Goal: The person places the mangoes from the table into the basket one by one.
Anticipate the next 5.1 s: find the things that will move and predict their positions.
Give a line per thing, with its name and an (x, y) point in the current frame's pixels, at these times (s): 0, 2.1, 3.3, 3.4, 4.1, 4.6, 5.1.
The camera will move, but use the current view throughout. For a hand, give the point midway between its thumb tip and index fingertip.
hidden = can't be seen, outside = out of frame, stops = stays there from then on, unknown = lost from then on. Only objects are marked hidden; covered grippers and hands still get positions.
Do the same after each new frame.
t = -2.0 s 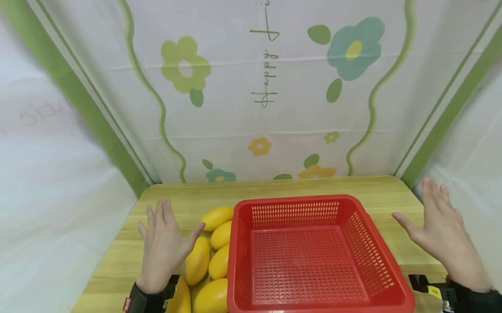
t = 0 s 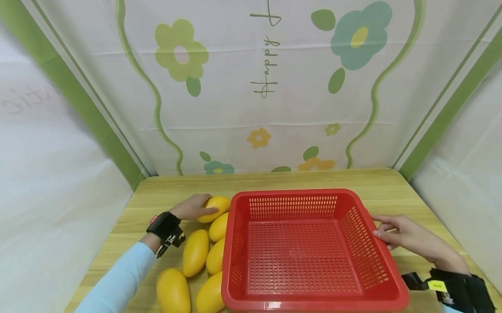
yellow mango: (214, 209) (208, 202) (228, 199) (230, 199) (247, 199) (255, 203) (260, 207)
left hand: (215, 210) (209, 201) (229, 198) (230, 197) (248, 197) (258, 204) (261, 212)

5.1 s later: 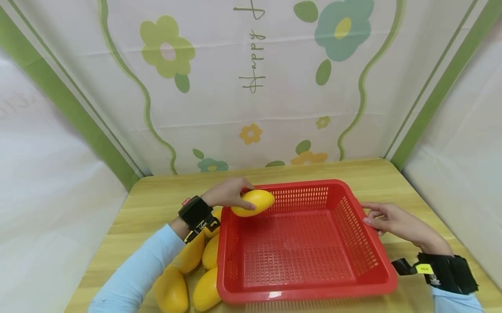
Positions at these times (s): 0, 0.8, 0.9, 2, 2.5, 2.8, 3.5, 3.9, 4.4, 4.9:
yellow mango: (253, 203) (254, 208) (254, 209) (263, 213) (264, 217) (265, 219) (261, 223) (261, 234) stops
left hand: (255, 207) (256, 212) (256, 212) (264, 214) (268, 218) (268, 219) (261, 211) (260, 200) (241, 198) (223, 204)

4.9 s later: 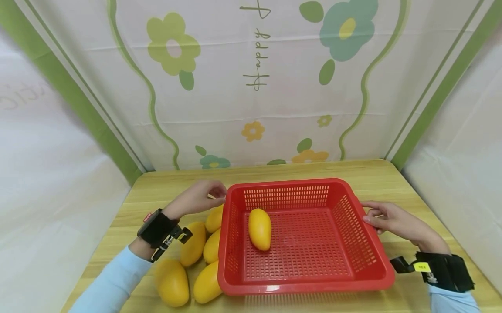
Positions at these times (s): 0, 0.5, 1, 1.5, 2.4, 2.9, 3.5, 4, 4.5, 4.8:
yellow mango: (192, 244) (192, 244) (192, 244) (194, 243) (189, 231) (186, 221) (202, 214) (223, 211) (244, 209) (257, 208)
left hand: (225, 200) (210, 211) (198, 225) (197, 231) (190, 231) (191, 219) (209, 210) (231, 207) (254, 207) (267, 208)

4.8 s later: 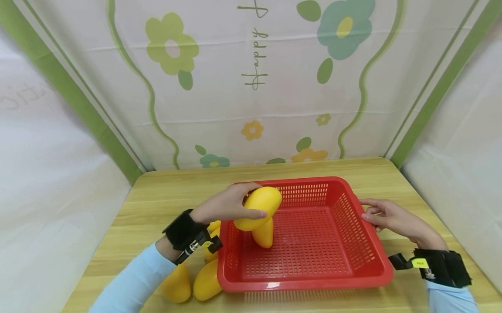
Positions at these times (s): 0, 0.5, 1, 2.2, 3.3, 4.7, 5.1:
yellow mango: (258, 208) (276, 206) (282, 213) (276, 227) stops
left hand: (267, 207) (284, 205) (297, 206) (288, 210) (277, 210) (251, 195) (239, 196)

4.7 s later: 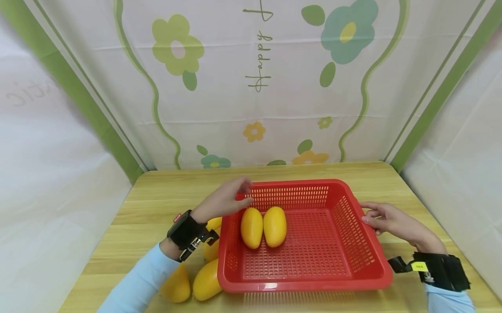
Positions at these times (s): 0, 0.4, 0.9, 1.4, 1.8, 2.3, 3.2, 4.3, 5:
yellow mango: (214, 224) (214, 224) (214, 224) (214, 224) (214, 218) (215, 219) (214, 218) (209, 214) (207, 213)
left hand: (253, 195) (240, 196) (221, 201) (220, 210) (221, 214) (222, 215) (222, 214) (212, 215) (209, 213)

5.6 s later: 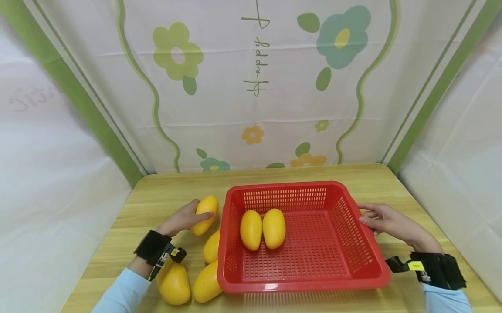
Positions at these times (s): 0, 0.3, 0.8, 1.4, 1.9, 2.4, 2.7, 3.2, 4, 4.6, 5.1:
yellow mango: (205, 215) (204, 215) (202, 213) (205, 210) (207, 208) (216, 205) (220, 204) (228, 202) (249, 204) (258, 208) (266, 211)
left hand: (208, 215) (208, 213) (205, 209) (208, 206) (210, 199) (217, 197) (222, 195) (228, 192) (251, 196) (262, 198) (270, 199)

